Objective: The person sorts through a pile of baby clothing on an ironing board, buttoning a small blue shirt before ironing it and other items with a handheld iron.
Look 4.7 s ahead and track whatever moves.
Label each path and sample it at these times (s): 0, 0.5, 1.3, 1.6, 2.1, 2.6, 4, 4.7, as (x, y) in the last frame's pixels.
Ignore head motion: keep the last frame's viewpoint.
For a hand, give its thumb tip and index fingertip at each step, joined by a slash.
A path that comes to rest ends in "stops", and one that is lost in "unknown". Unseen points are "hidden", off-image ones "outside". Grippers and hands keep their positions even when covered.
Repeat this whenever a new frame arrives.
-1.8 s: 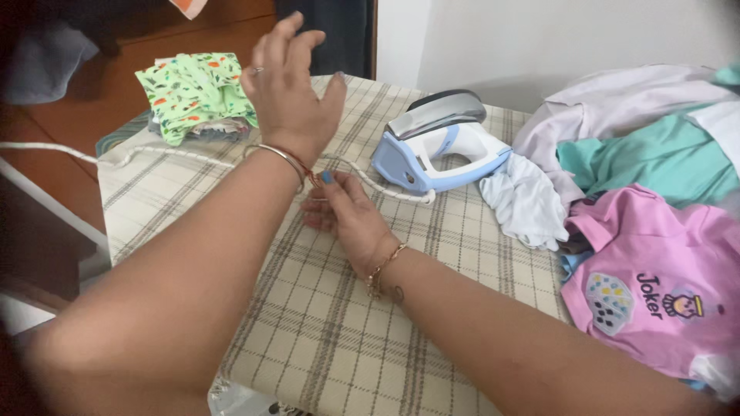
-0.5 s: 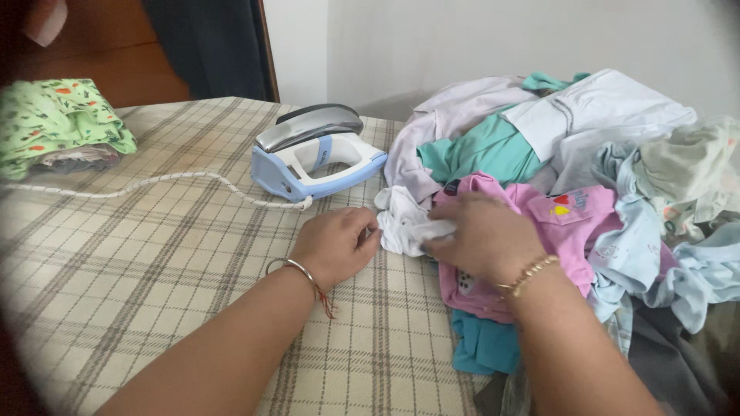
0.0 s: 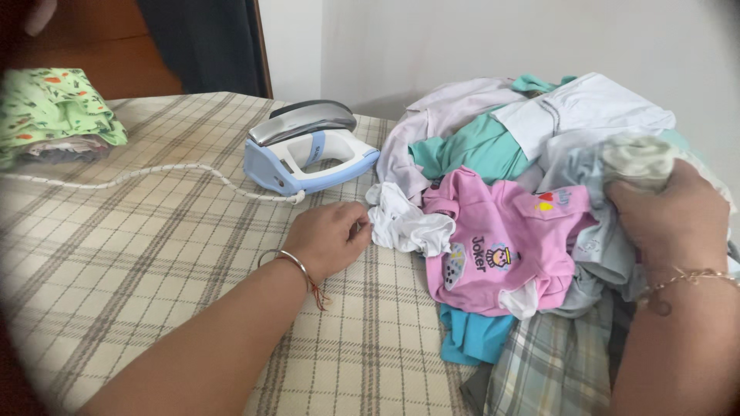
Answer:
pale printed baby shorts: (638, 162) (387, 201) (368, 205) (384, 209) (382, 239) (379, 222) (199, 109) (41, 89)
left hand: (368, 227)/(360, 226) (370, 223)/(356, 219) (315, 193)/(322, 176) (324, 209)/(326, 172) (345, 241)/(370, 223) (376, 209)/(374, 213) (203, 91)/(194, 54) (45, 109)/outside
right hand: (612, 183)/(670, 168) (453, 175)/(448, 151) (422, 175)/(411, 176) (444, 159)/(429, 156) (403, 223)/(382, 196) (426, 177)/(422, 143) (256, 242)/(250, 247) (249, 280)/(257, 277)

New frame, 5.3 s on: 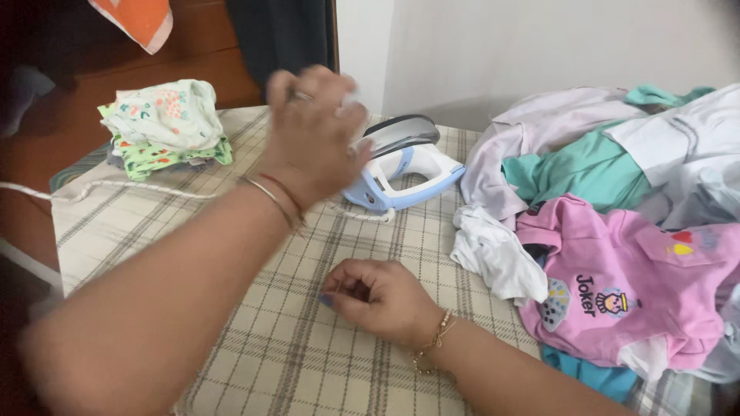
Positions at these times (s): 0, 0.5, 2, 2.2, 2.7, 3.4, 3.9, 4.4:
light blue buttoned baby shirt: (705, 206) (705, 206) outside (671, 93) (375, 111) (455, 233) (480, 226) (488, 261)
pink Joker baby shirt: (624, 283) (624, 283) (624, 283) (624, 283) (543, 236) (612, 184) stops
left hand: (369, 146)/(358, 125) (473, 229)/(467, 242) (528, 289)/(512, 214) (570, 258)/(493, 157) (446, 21)/outside (491, 177)/(507, 183) (441, 190)/(459, 188) (479, 223)/(483, 192)
right hand: (334, 302)/(334, 296) (478, 281)/(476, 246) outside outside (448, 315)/(440, 260) (542, 167)/(543, 145) (541, 192)/(522, 187) (516, 206)/(495, 194)

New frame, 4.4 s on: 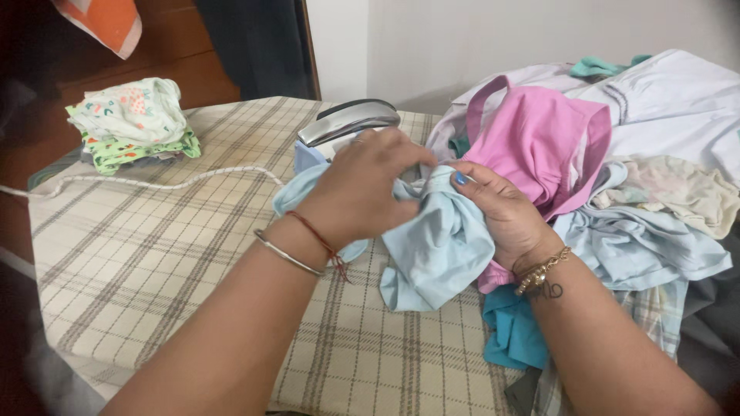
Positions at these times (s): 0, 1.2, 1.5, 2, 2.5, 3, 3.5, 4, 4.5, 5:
light blue buttoned baby shirt: (425, 231) (407, 200) (421, 208) (421, 205) (414, 200) (446, 186) (388, 173) (405, 238) (407, 232) (395, 247)
pink Joker baby shirt: (538, 150) (604, 136) (585, 162) stops
small white baby garment: (446, 229) (446, 229) (458, 212) (591, 70) (561, 93) stops
left hand: (417, 197)/(420, 167) (379, 126)/(373, 116) (397, 138)/(385, 137) (400, 137)/(386, 140) (407, 108)/(387, 113) (420, 174)/(396, 149) (259, 91)/(247, 85) (334, 178)/(305, 150) (326, 168)/(306, 154) (351, 228)/(353, 219)
right hand: (460, 180)/(442, 171) (514, 148)/(525, 129) (458, 210)/(464, 190) (558, 132)/(625, 85) (562, 130)/(587, 100) (537, 138)/(537, 124) (518, 189)/(534, 188) (495, 169)/(506, 171) (493, 156)/(484, 163) (429, 255)/(432, 260)

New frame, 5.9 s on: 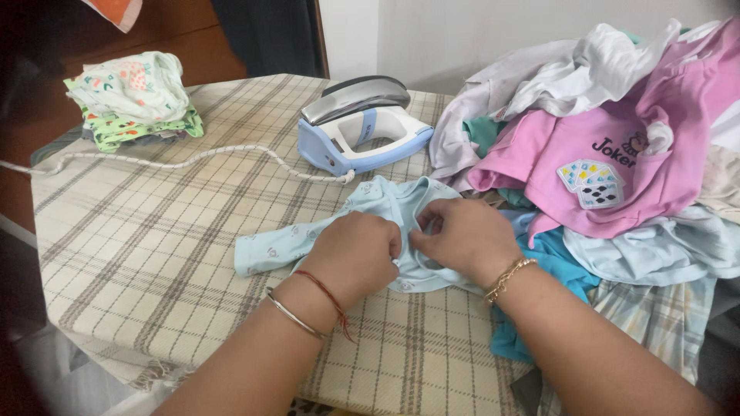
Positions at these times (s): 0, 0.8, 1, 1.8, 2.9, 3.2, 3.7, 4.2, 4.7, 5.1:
light blue buttoned baby shirt: (399, 225) (409, 237) (406, 238) (406, 238) (397, 233) (399, 232) (401, 231) (406, 231) (415, 242) (404, 238)
left hand: (387, 265)/(392, 259) (405, 212)/(400, 207) (405, 206)/(401, 202) (400, 211)/(400, 209) (370, 240)/(375, 241) (376, 254)/(376, 253) (377, 259)/(378, 258) (394, 237)/(385, 235) (410, 221)/(403, 220) (393, 207)/(382, 208)
right hand: (414, 240)/(430, 232) (420, 224)/(420, 213) (417, 219)/(417, 210) (419, 216)/(416, 212) (420, 265)/(427, 244) (427, 268)/(426, 256) (432, 255)/(422, 253) (416, 249)/(419, 248) (420, 218)/(421, 211) (417, 216)/(420, 216)

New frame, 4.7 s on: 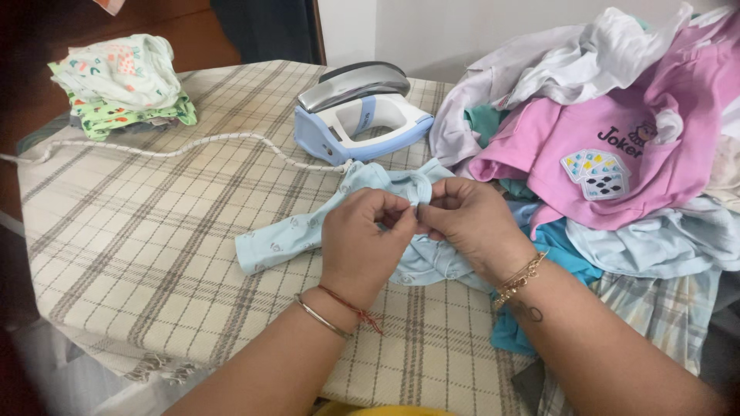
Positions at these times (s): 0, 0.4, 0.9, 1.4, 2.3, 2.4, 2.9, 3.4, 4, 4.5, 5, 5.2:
left hand: (410, 213)/(402, 211) (392, 198)/(381, 199) (409, 217)/(398, 218) (395, 202)/(394, 197) (398, 203)/(402, 202) (397, 203)/(403, 203) (400, 201)/(406, 200) (401, 202)/(407, 197) (404, 248)/(392, 245) (395, 258)/(386, 252) (405, 220)/(401, 216) (405, 221)/(401, 217)
right hand: (419, 209)/(421, 203) (417, 207)/(420, 208) (417, 211)/(418, 201) (428, 202)/(420, 198) (412, 210)/(418, 201) (410, 211)/(416, 202) (417, 204)/(421, 194) (421, 198)/(419, 192) (432, 245)/(432, 233) (435, 257)/(443, 246) (415, 229)/(416, 223) (416, 229)/(417, 219)

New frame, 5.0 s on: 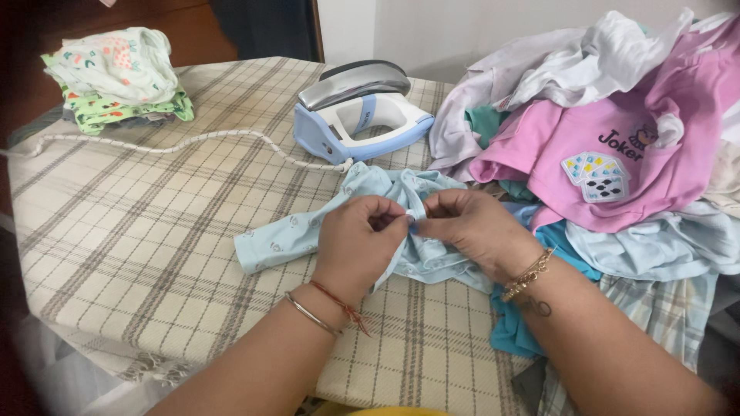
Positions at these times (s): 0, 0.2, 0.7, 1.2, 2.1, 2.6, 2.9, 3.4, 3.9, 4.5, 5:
light blue buttoned baby shirt: (410, 236) (411, 237) (410, 239) (405, 234) (398, 236) (409, 222) (402, 233) (407, 238) (397, 234) (386, 234) (454, 174)
left hand: (405, 219)/(401, 215) (405, 221)/(401, 217) (404, 223)/(399, 219) (403, 221)/(400, 215) (398, 209)/(402, 209) (418, 252)/(408, 250) (377, 205)/(363, 184) (381, 230)/(381, 220) (354, 180)/(343, 190) (327, 170)/(319, 157) (338, 71)/(321, 67)
right hand: (415, 229)/(416, 223) (416, 229)/(417, 218) (419, 227)/(416, 217) (422, 222)/(420, 215) (412, 224)/(419, 213) (458, 178)/(451, 169) (430, 213)/(437, 216) (420, 200)/(433, 166) (437, 204)/(425, 200) (435, 229)/(437, 213) (567, 90)/(549, 127)

